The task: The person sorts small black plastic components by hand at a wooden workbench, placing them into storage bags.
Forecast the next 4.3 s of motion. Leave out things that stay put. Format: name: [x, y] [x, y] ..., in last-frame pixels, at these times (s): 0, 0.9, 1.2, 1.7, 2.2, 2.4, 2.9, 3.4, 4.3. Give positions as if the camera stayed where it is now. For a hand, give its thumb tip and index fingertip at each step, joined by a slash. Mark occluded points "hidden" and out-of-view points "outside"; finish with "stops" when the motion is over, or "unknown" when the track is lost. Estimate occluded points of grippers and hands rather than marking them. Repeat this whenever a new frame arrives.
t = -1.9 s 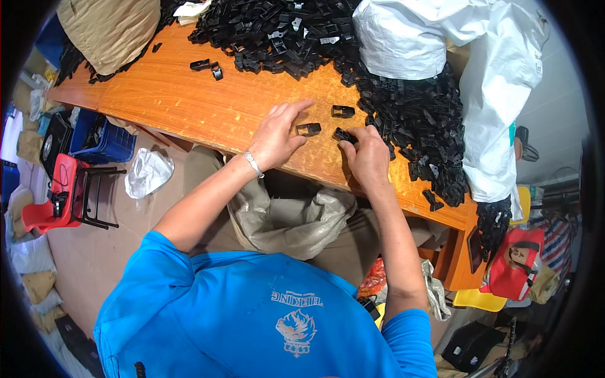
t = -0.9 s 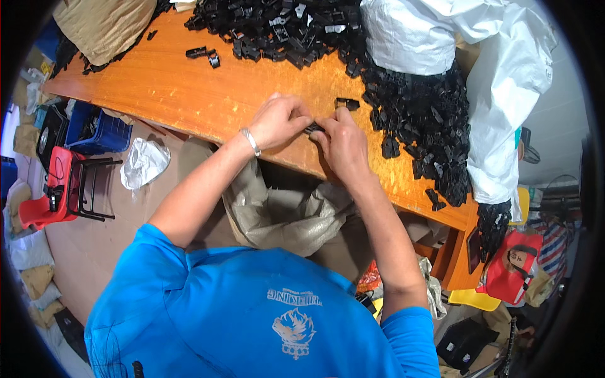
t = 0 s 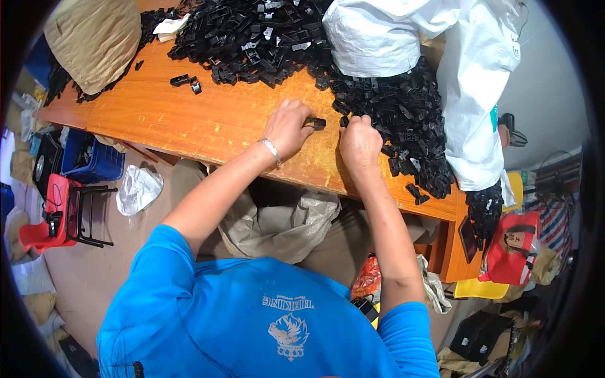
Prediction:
black plastic buckle frame: [315, 124] [299, 136] [303, 139] [283, 172] hidden hidden hidden hidden hidden
black plastic buckle insert: [344, 122] [310, 135] [301, 149] [286, 174] hidden hidden hidden hidden hidden
black plastic buckle frame: hidden hidden hidden hidden [357, 128] [342, 131] [303, 123] [316, 124] [309, 147]
black plastic buckle insert: hidden hidden hidden hidden [368, 134] [354, 131] [319, 120] [336, 126] [314, 147]
left hand: [310, 129]/[310, 117] [297, 144]/[297, 131] [300, 142]/[296, 134] [298, 137]/[293, 133] [351, 132]/[356, 122] [339, 131]/[337, 123] [299, 131]/[294, 119] [313, 133]/[307, 117] [303, 137]/[298, 135]
right hand: [341, 128]/[352, 128] [313, 141]/[315, 130] [305, 147]/[306, 135] [290, 184]/[292, 168] [367, 139]/[371, 131] [353, 134]/[358, 131] [316, 125]/[319, 120] [333, 134]/[338, 124] [311, 153]/[313, 142]

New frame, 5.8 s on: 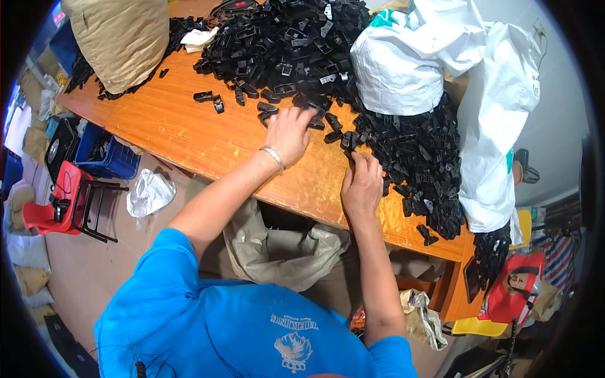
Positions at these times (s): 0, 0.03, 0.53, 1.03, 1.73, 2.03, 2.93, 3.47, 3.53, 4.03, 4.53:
black plastic buckle insert: [351, 161] [351, 161] [351, 162] [351, 160] [350, 160] [350, 160] [350, 161] [321, 210] [321, 215] [342, 192] hidden
black plastic buckle frame: hidden hidden hidden hidden hidden hidden [273, 154] [303, 209] [303, 211] [307, 190] [343, 190]
left hand: [306, 133]/[313, 111] [308, 136]/[316, 114] [266, 117]/[257, 87] [291, 144]/[289, 115] [260, 105]/[249, 87] [280, 121]/[268, 97] [279, 164]/[277, 144] [302, 217]/[308, 203] [303, 219]/[308, 207] [303, 201]/[301, 186] [311, 203]/[327, 195]
right hand: [353, 171]/[357, 156] [352, 170]/[356, 155] [352, 172]/[355, 158] [352, 170]/[354, 155] [354, 171]/[356, 157] [353, 170]/[355, 156] [351, 170]/[353, 157] [314, 207]/[318, 198] [318, 212]/[320, 203] [339, 198]/[348, 189] [384, 197]/[386, 188]

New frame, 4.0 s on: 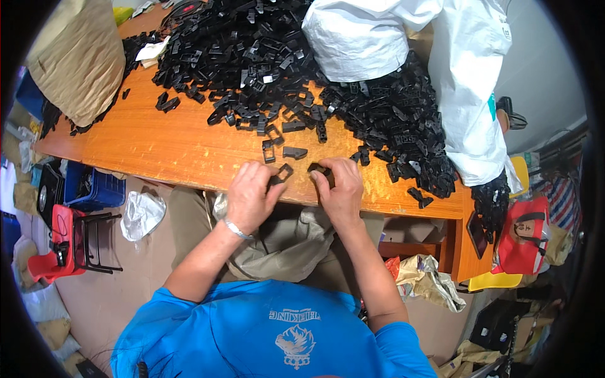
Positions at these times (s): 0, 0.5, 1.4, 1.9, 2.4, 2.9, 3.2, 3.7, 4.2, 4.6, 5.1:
black plastic buckle frame: [281, 175] [318, 167] [318, 167] [318, 167] [318, 167] [318, 187] [312, 183] [306, 183] [311, 190] hidden hidden
black plastic buckle frame: [295, 152] [295, 152] [295, 152] [295, 152] [295, 152] [295, 152] [295, 152] [295, 152] [295, 152] [291, 149] [304, 172]
black plastic buckle frame: hidden [300, 170] [297, 186] [299, 191] hidden hidden hidden hidden hidden hidden hidden
black plastic buckle insert: hidden [355, 156] [311, 183] hidden hidden hidden hidden hidden hidden hidden hidden
black plastic buckle insert: hidden hidden hidden hidden hidden [357, 147] [331, 170] [311, 183] [315, 191] hidden hidden
left hand: [280, 187]/[274, 172] [288, 187]/[303, 176] [292, 193]/[292, 177] [293, 190]/[291, 179] [301, 180]/[305, 165] [305, 190]/[307, 178] [302, 190]/[304, 174] [302, 191]/[303, 175] [307, 180]/[301, 179] [296, 157]/[288, 150] [300, 174]/[297, 166]
right hand: [316, 176]/[323, 165] [364, 165]/[363, 156] [315, 192]/[315, 174] [311, 197]/[304, 177] [287, 223]/[289, 202] [358, 152]/[361, 139] [333, 178]/[336, 166] [319, 191]/[317, 180] [320, 196]/[316, 183] [299, 208]/[295, 200] [321, 141]/[330, 127]

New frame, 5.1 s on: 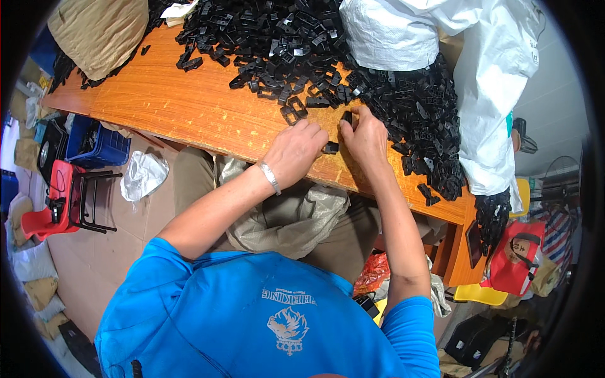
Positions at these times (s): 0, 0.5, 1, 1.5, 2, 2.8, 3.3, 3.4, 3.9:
black plastic buckle frame: [289, 114] [289, 114] [289, 114] [289, 114] [297, 121] [328, 147] [333, 147] [326, 147] [324, 146]
black plastic buckle frame: [328, 147] [326, 150] [319, 150] [313, 169] hidden hidden hidden hidden hidden
black plastic buckle insert: [347, 117] [349, 139] [327, 149] [318, 171] hidden hidden hidden hidden hidden
black plastic buckle insert: hidden hidden hidden hidden hidden [345, 154] [347, 147] [341, 148] [332, 147]
left hand: [318, 151]/[317, 143] [313, 155]/[315, 140] [313, 153]/[313, 141] [308, 154]/[310, 147] [290, 130]/[295, 116] [321, 155]/[327, 135] [329, 149]/[328, 136] [323, 154]/[324, 134] [318, 152]/[320, 138]
right hand: [343, 123]/[355, 111] [349, 144]/[349, 130] [327, 158]/[328, 142] [317, 179]/[320, 161] [385, 178]/[389, 170] [350, 160]/[350, 151] [341, 155]/[348, 141] [339, 154]/[345, 141] [331, 155]/[332, 140]

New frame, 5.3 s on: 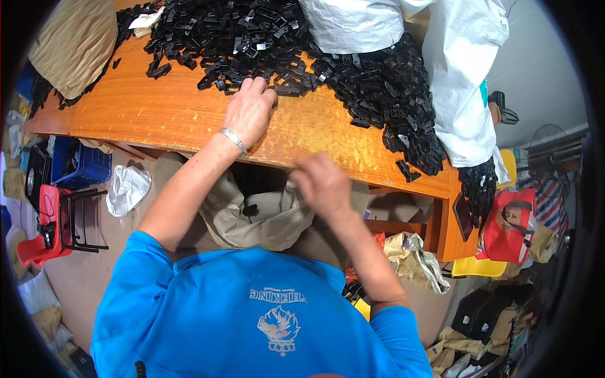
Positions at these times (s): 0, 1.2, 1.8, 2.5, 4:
black plastic buckle frame: hidden [292, 131] [290, 130] [249, 203] hidden
black plastic buckle insert: hidden [321, 131] [298, 132] [251, 203] hidden
black plastic buckle frame: hidden [290, 92] [290, 92] [289, 79] [290, 120]
left hand: [268, 108]/[270, 100] [283, 137]/[283, 123] [286, 134]/[282, 125] [282, 97]/[288, 86] [283, 121]/[279, 116]
right hand: [296, 175]/[299, 166] [317, 139]/[322, 127] [296, 141]/[297, 127] [266, 191]/[267, 177] [291, 132]/[292, 119]

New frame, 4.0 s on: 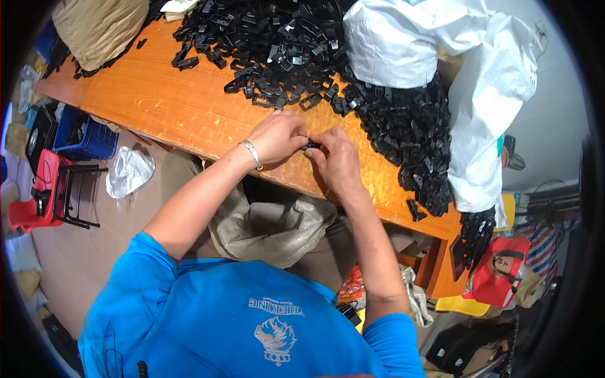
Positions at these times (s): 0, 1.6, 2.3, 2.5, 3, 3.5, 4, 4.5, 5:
black plastic buckle frame: hidden [315, 146] [309, 144] [312, 148] [268, 198] hidden hidden hidden hidden
black plastic buckle insert: hidden [326, 136] [320, 145] [317, 148] [272, 199] hidden hidden hidden hidden
black plastic buckle frame: hidden hidden hidden hidden hidden [325, 112] [319, 140] [310, 148] [312, 148]
black plastic buckle insert: hidden hidden hidden hidden hidden [337, 112] [341, 145] [326, 147] [319, 150]
left hand: [303, 145]/[299, 139] [317, 137]/[322, 129] [303, 151]/[303, 138] [306, 145]/[300, 138] [318, 122]/[315, 111] [313, 109]/[313, 104] [310, 145]/[310, 134] [304, 156]/[301, 138] [306, 155]/[303, 142]
right hand: [309, 157]/[312, 144] [326, 144]/[329, 134] [316, 152]/[320, 138] [315, 154]/[318, 141] [274, 208]/[279, 194] [337, 116]/[340, 111] [342, 146]/[346, 142] [325, 156]/[330, 142] [317, 158]/[319, 143]

